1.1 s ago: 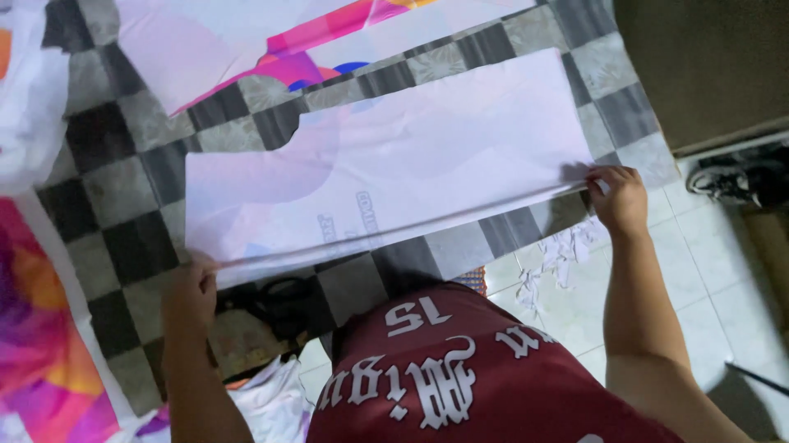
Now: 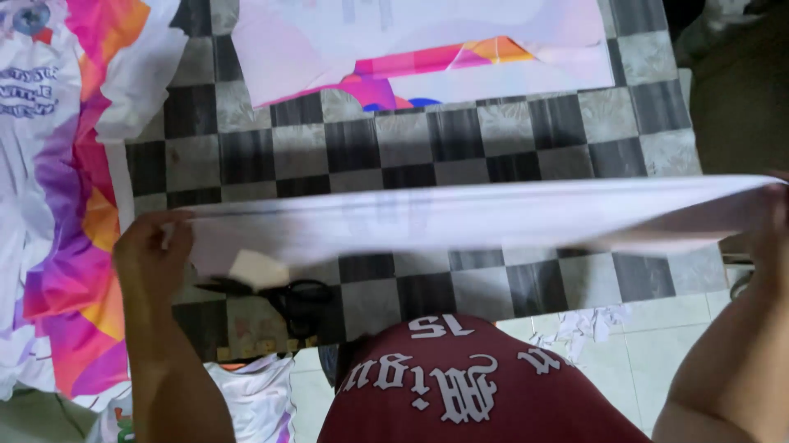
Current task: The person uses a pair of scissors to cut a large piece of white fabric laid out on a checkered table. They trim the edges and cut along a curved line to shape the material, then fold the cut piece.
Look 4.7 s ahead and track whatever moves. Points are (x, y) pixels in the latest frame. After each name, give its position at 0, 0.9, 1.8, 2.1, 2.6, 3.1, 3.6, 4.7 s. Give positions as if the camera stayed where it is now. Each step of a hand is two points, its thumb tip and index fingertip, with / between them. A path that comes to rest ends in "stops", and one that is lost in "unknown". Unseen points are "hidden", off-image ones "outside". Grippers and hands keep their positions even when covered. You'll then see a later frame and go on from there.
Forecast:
folded pale printed fabric panel: (469, 218) (417, 212) (417, 212) (440, 211) (441, 220) (437, 216) (443, 209) (450, 100)
folded pale fabric panel with pink and blue edge: (419, 43) (410, 12) (413, 20) (420, 34) stops
left hand: (185, 230)/(192, 220) (336, 96)/(331, 70) (371, 107)/(377, 84) (301, 150)/(308, 131) (280, 188)/(274, 185) (277, 176)/(264, 174) (274, 180)/(264, 166) (230, 56)/(228, 57)
right hand: (764, 184)/(759, 166) (556, 54)/(562, 47) (574, 99)/(573, 84) (584, 159)/(591, 133) (605, 155)/(611, 144) (621, 151)/(632, 163) (619, 143)/(620, 153) (693, 23)/(698, 31)

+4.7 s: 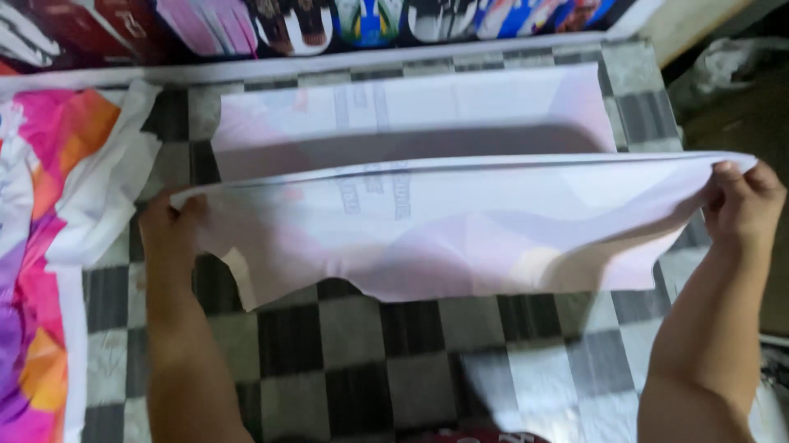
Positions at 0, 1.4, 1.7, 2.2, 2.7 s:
folded pale printed fabric panel: (450, 228) (438, 131) (454, 126) (446, 112) (446, 112)
white fabric with pink, purple and orange print: (43, 240) (43, 240) (43, 240) outside outside
left hand: (197, 199)/(196, 194) (329, 134)/(306, 98) (261, 300)/(223, 268) outside/(38, 440) outside
right hand: (716, 161)/(722, 169) (551, 101)/(571, 76) (538, 146)/(558, 128) (424, 356)/(431, 321) (335, 428)/(328, 404)

